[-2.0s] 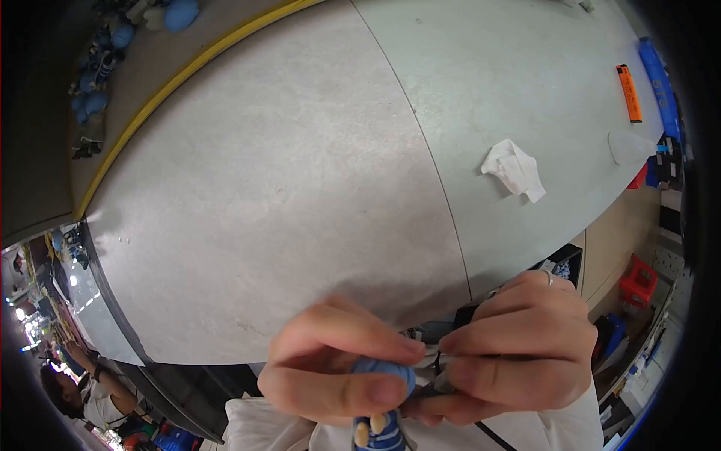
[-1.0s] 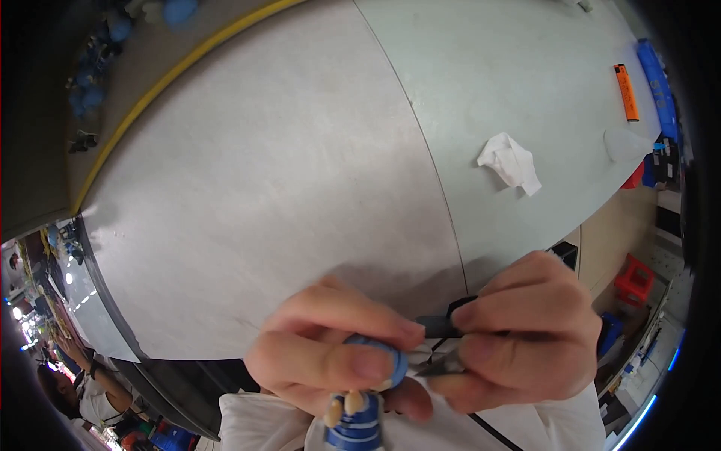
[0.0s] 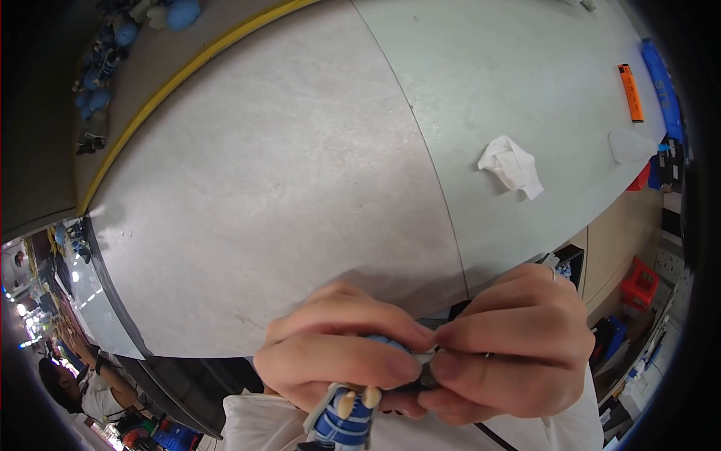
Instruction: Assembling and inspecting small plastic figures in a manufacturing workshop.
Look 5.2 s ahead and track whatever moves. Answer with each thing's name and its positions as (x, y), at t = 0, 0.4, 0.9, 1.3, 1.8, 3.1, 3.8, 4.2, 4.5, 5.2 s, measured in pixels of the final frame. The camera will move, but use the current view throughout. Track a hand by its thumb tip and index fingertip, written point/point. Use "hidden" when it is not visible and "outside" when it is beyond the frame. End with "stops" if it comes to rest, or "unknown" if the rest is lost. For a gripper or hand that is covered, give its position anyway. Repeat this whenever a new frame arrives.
blue-haired plastic figure: (349, 406) (349, 407) (349, 407) (349, 410) (353, 409) (368, 408) (375, 409) (385, 406) stops
black craft knife: (428, 379) (427, 379) (427, 380) (427, 381) (430, 381) (434, 376) (450, 370) (439, 370) stops
left hand: (434, 402)/(403, 365) (438, 399)/(409, 364) (437, 397)/(406, 364) (439, 391)/(403, 366) (440, 390)/(402, 369) (438, 396)/(384, 374) (442, 386)/(385, 379) (442, 369)/(380, 376) (437, 371)/(380, 376) (436, 381)/(375, 386)
right hand: (413, 384)/(448, 368) (412, 394)/(449, 373) (407, 392)/(444, 376) (407, 395)/(443, 376) (408, 395)/(448, 380) (411, 391)/(457, 364) (425, 394)/(470, 358) (414, 390)/(458, 367) (416, 381)/(459, 363) (412, 383)/(456, 360)

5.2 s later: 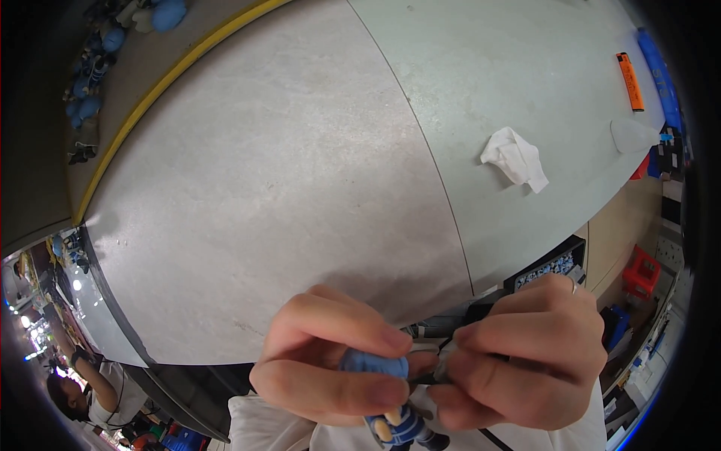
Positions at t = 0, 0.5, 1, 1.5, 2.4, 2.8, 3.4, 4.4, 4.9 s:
blue-haired plastic figure: (389, 413) (387, 412) (365, 412) (367, 416) (383, 419) (365, 413) stops
black craft knife: (442, 372) (441, 366) (446, 377) (436, 383) (444, 378) (465, 376) (443, 386) (434, 387) (432, 391)
left hand: (438, 388)/(375, 396) (438, 384)/(371, 390) (422, 413)/(386, 382) (439, 408)/(386, 384) (437, 405)/(395, 388) (435, 424)/(394, 383) (438, 415)/(397, 371) (436, 414)/(408, 376) (439, 417)/(405, 375)
right hand: (415, 389)/(460, 366) (417, 384)/(463, 360) (428, 387)/(467, 370) (423, 388)/(459, 375) (413, 402)/(460, 370) (428, 398)/(482, 372) (418, 396)/(463, 382) (413, 403)/(454, 387) (409, 411)/(449, 390)

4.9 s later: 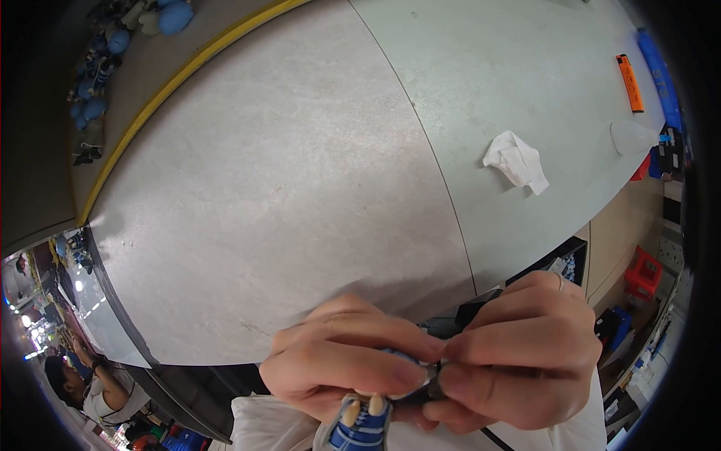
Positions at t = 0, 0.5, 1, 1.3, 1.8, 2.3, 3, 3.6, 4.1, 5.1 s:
blue-haired plastic figure: (365, 409) (366, 412) (365, 413) (365, 412) (361, 413) (363, 416) (357, 413) (368, 414) (372, 419) (384, 413)
black craft knife: (435, 387) (434, 389) (434, 391) (435, 390) (432, 392) (437, 389) (454, 383) (441, 385) (442, 388) (462, 378)
left hand: (442, 412)/(409, 370) (434, 406)/(408, 371) (442, 407)/(411, 374) (448, 405)/(407, 375) (441, 413)/(406, 379) (440, 420)/(402, 378) (429, 427)/(392, 376) (413, 418)/(383, 379) (431, 416)/(393, 381) (418, 411)/(385, 385)
right hand: (412, 407)/(452, 385) (412, 405)/(451, 388) (407, 408)/(448, 390) (409, 408)/(445, 394) (402, 411)/(443, 394) (408, 402)/(452, 377) (427, 396)/(466, 365) (413, 398)/(463, 382) (413, 396)/(462, 380) (419, 400)/(472, 379)

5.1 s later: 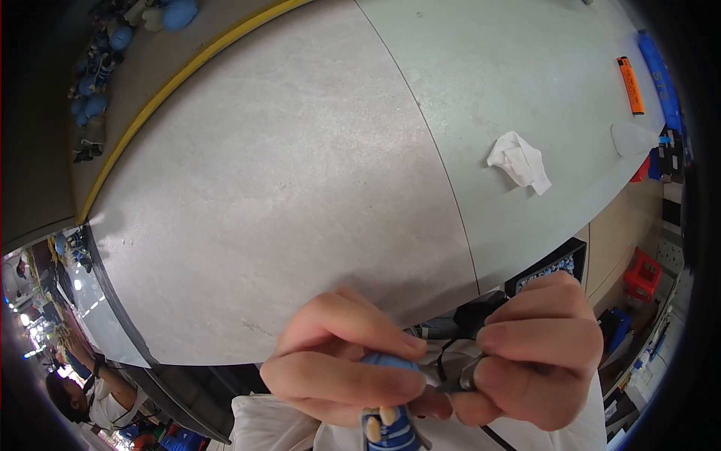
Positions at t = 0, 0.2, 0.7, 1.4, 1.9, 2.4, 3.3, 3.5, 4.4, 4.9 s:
blue-haired plastic figure: (388, 417) (381, 421) (382, 419) (378, 420) (368, 416) (367, 417) (367, 418) (366, 417) (344, 437) (278, 365)
black craft knife: (465, 381) (451, 388) (445, 382) (443, 386) (443, 388) (456, 393) (440, 396) (440, 392) hidden hidden
left hand: (421, 414)/(388, 390) (442, 422)/(390, 388) (434, 421)/(393, 387) (430, 422)/(395, 387) (429, 430)/(397, 380) (424, 436)/(396, 381) (425, 440)/(396, 382) (427, 440)/(397, 381) outside (258, 368)/(265, 350)
right hand: (422, 403)/(475, 382) (414, 400)/(468, 383) (410, 393)/(466, 378) (404, 398)/(465, 383) (417, 408)/(463, 389) (431, 415)/(480, 388) (414, 405)/(462, 390) (422, 402)/(465, 389) (563, 170)/(561, 159) (580, 147)/(574, 120)

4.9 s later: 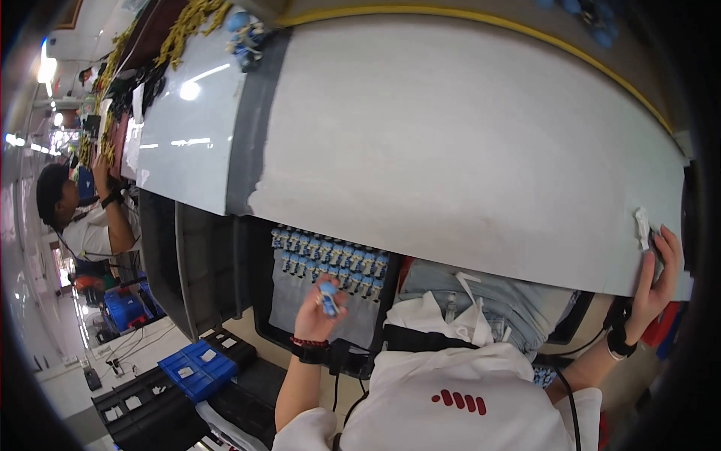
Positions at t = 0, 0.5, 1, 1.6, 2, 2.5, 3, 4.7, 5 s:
blue-haired plastic figure: (329, 299) (277, 266) (285, 265) hidden hidden hidden hidden hidden hidden
black craft knife: hidden hidden hidden (657, 249) (651, 218) (673, 218) (669, 204) stops
left hand: (309, 290)/(327, 277) (281, 266)/(270, 258) (282, 267)/(276, 259) (244, 265)/(258, 265) (234, 262)/(215, 246) (343, 264)/(312, 146) outside (586, 22)/outside (600, 23)/outside
right hand: (655, 255)/(659, 236) (656, 252)/(659, 238) (657, 250)/(659, 237) (664, 273)/(669, 260) (654, 251)/(658, 243) (662, 242)/(676, 216) (652, 241)/(667, 217) (643, 247)/(655, 229) (642, 249)/(654, 231)

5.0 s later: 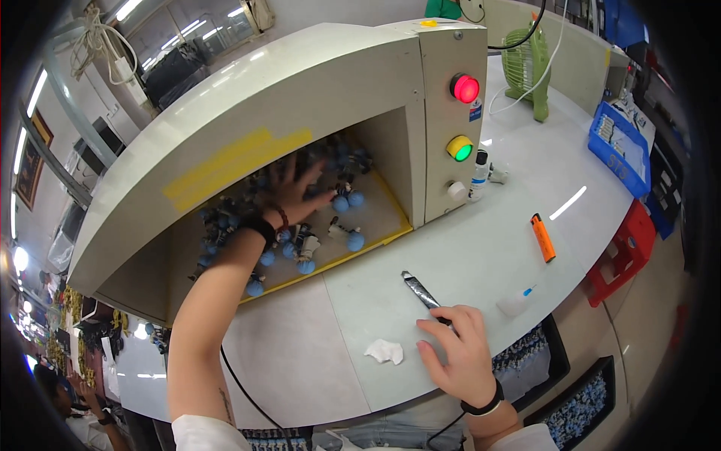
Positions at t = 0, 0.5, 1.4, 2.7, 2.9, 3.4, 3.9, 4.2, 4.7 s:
pile of blue plastic figures: (284, 209) (290, 209) (303, 207) (291, 211) (294, 206) (291, 212) (288, 224) stops
blue-haired plastic figure: (347, 236) (364, 280) (365, 274) hidden hidden hidden hidden hidden hidden
blue-haired plastic figure: (306, 254) (310, 278) (331, 270) hidden hidden hidden hidden hidden hidden
left hand: (330, 198)/(320, 169) (343, 211)/(338, 184) (306, 171)/(302, 157) (297, 228)/(310, 206) (257, 195)/(259, 178) (271, 214)/(270, 194) unknown
right hand: (427, 346)/(428, 326) (427, 347)/(430, 327) (425, 346)/(427, 328) (426, 347)/(428, 329) (424, 346)/(426, 328) (427, 346)/(430, 328) (422, 334)/(430, 316) (444, 331)/(450, 315) (416, 336)/(427, 324)

